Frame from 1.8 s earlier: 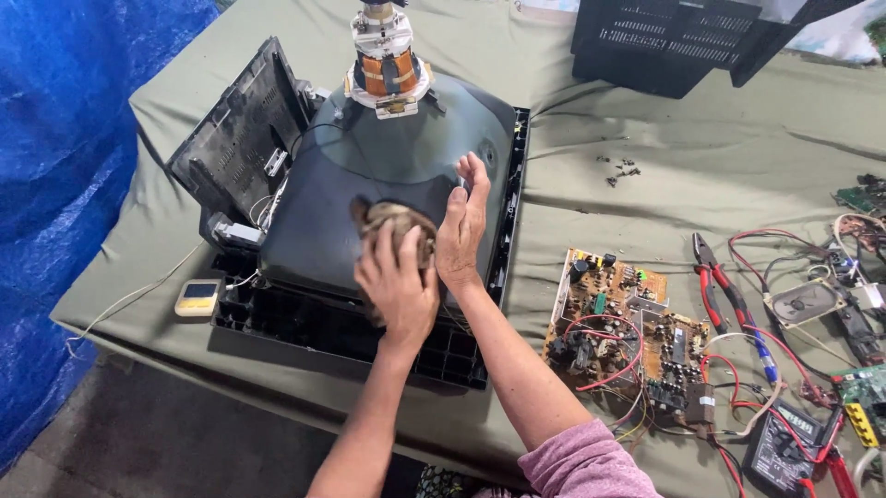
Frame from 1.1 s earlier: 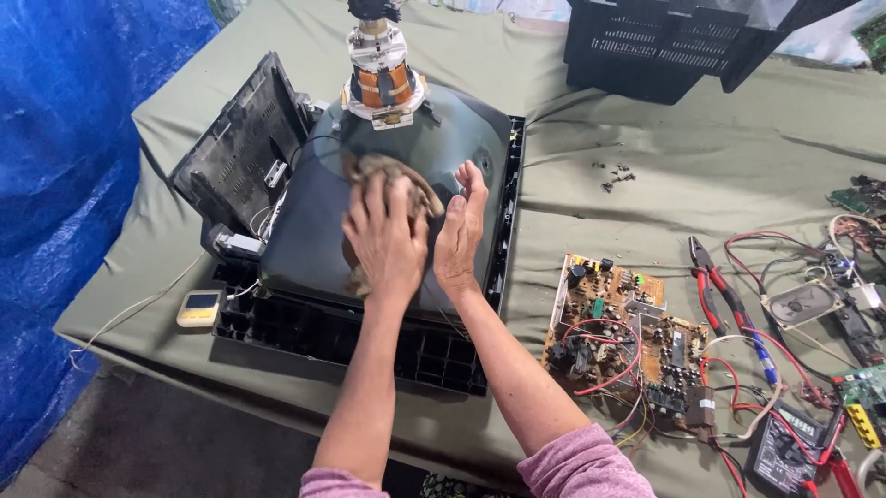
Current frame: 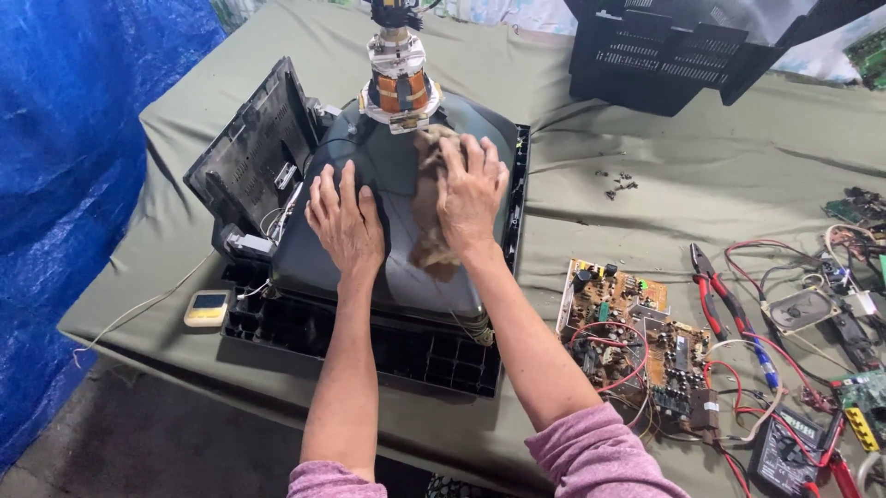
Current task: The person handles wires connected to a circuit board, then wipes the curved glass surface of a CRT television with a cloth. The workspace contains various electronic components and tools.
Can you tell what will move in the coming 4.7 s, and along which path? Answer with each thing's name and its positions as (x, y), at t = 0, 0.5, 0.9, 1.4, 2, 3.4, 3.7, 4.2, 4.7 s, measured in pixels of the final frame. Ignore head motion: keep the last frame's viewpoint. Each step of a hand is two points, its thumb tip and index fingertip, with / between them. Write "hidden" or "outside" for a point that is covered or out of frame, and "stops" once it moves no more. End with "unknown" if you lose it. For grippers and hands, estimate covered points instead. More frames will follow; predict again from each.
brown cloth rag: (438, 201) (425, 213) (473, 254) (433, 199) (471, 247) (456, 209) (479, 179) (480, 182) (501, 163)
right hand: (443, 174)/(442, 142) (395, 231)/(401, 193) (475, 241)/(494, 212) (401, 216)/(409, 180) (468, 232)/(492, 206) (446, 196)/(464, 164) (484, 146)/(495, 125) (483, 154)/(493, 130) (512, 136)/(516, 125)

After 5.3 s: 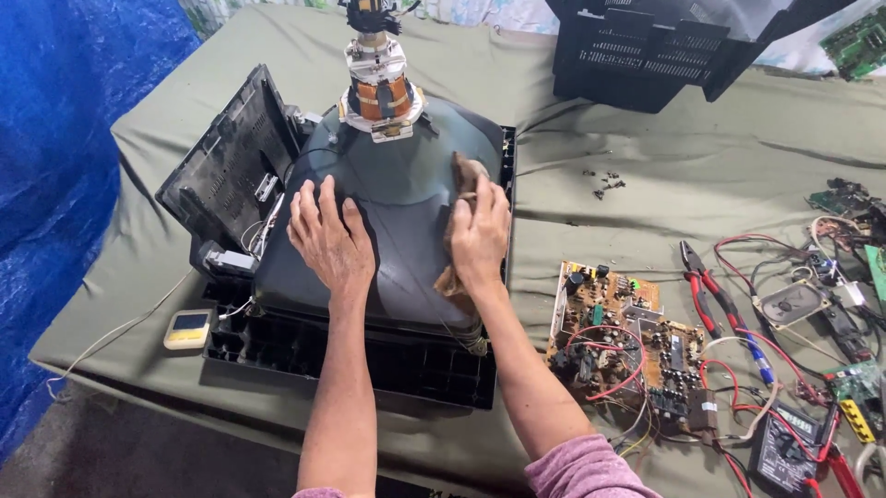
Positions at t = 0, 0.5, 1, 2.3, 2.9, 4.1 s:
brown cloth rag: (461, 219) (413, 213) (479, 234) (466, 197) (435, 200) (476, 225)
right hand: (459, 204)/(480, 176) (379, 235)/(385, 194) (489, 220)/(502, 200) (463, 184)/(483, 155) (421, 197)/(428, 159) (481, 211)/(496, 187)

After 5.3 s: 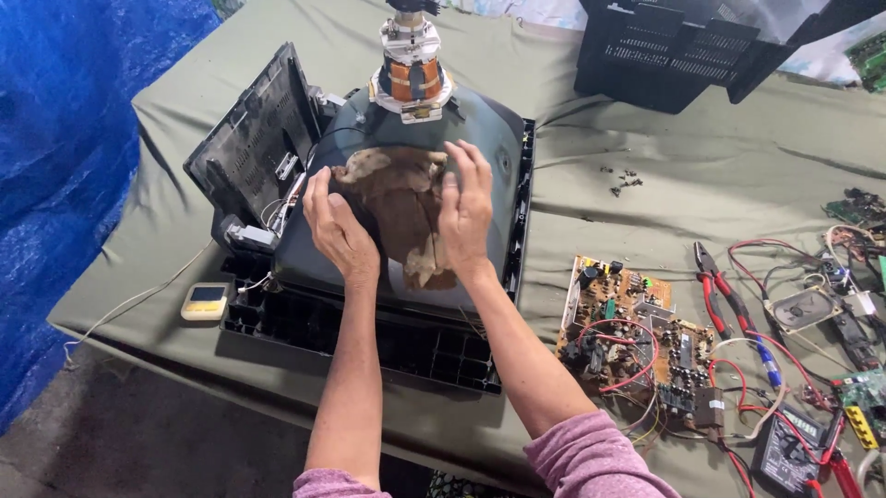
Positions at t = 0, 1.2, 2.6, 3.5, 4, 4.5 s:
brown cloth rag: (400, 214) (347, 200) (352, 231) (358, 217) (342, 239) (401, 200)
left hand: (329, 199)/(328, 167) (329, 192)/(302, 169) (352, 226)/(327, 206) (359, 212)/(330, 187) (332, 232)/(300, 222) (401, 195)/(378, 165)
right hand: (451, 177)/(447, 144) (471, 176)/(470, 149) stops

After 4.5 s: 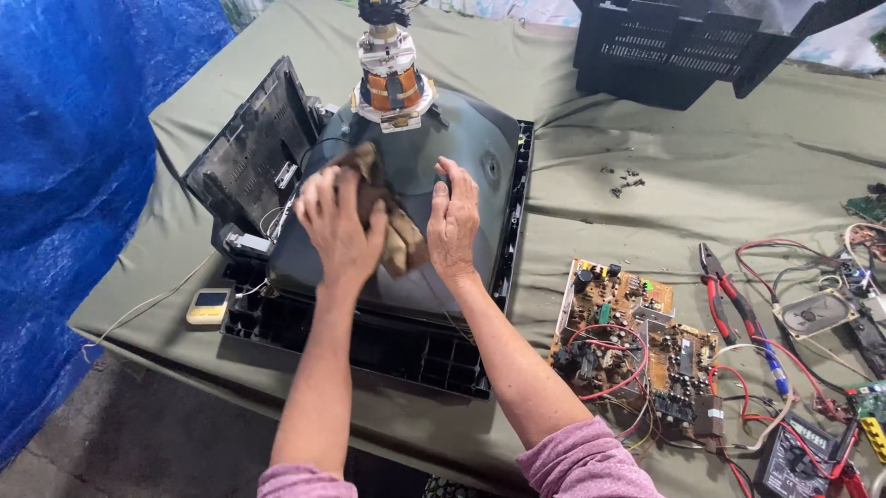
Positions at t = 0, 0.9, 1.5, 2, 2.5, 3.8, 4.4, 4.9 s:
brown cloth rag: (378, 208) (385, 215) (390, 231) (324, 258) (374, 246) (447, 185) (450, 201) (452, 248)
left hand: (378, 203)/(354, 174) (408, 218)/(391, 191) (421, 245)/(414, 214) (329, 256)/(300, 233) (389, 246)/(365, 224) (340, 191)/(338, 167) stops
right hand: (442, 184)/(439, 160) (455, 185)/(455, 156) (466, 188)/(461, 157) (460, 200)/(462, 172) (467, 239)/(475, 200) (463, 180)/(465, 144) (437, 196)/(454, 161) (433, 259)/(454, 222)

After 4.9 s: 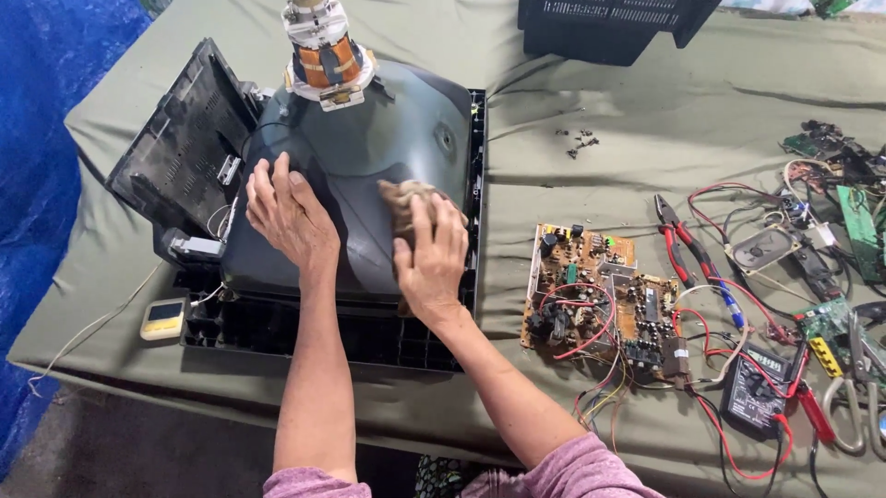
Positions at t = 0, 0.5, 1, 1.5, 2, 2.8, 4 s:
brown cloth rag: (415, 225) (417, 183) (421, 230) (396, 167) (417, 208) (406, 176) (428, 212)
right hand: (397, 240)/(414, 199) (418, 171)/(432, 135) (412, 236)/(432, 198) (378, 169)/(391, 127) (411, 207)/(429, 170) (399, 169)/(422, 136) (430, 194)/(447, 164)

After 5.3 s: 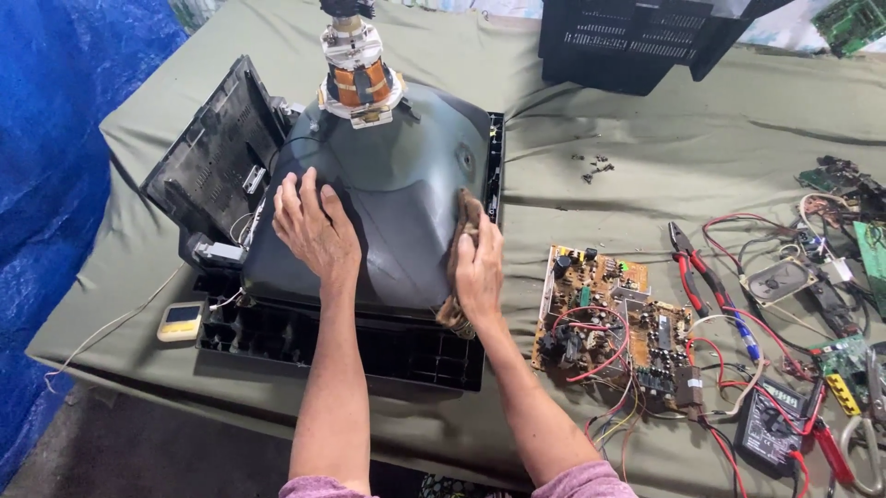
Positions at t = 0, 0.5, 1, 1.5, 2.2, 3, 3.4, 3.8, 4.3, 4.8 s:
brown cloth rag: (464, 256) (447, 175) (441, 112) (477, 130) (453, 205) (447, 122) (471, 122) (477, 153) (455, 220) (447, 145)
right hand: (463, 237)/(479, 212) (447, 156)/(452, 129) (429, 87)/(425, 71) (481, 105)/(482, 92) (455, 188)/(470, 159) (437, 95)/(434, 78) (467, 96)/(466, 86) (484, 133)/(489, 121) (456, 210)/(469, 177) (446, 122)/(445, 98)

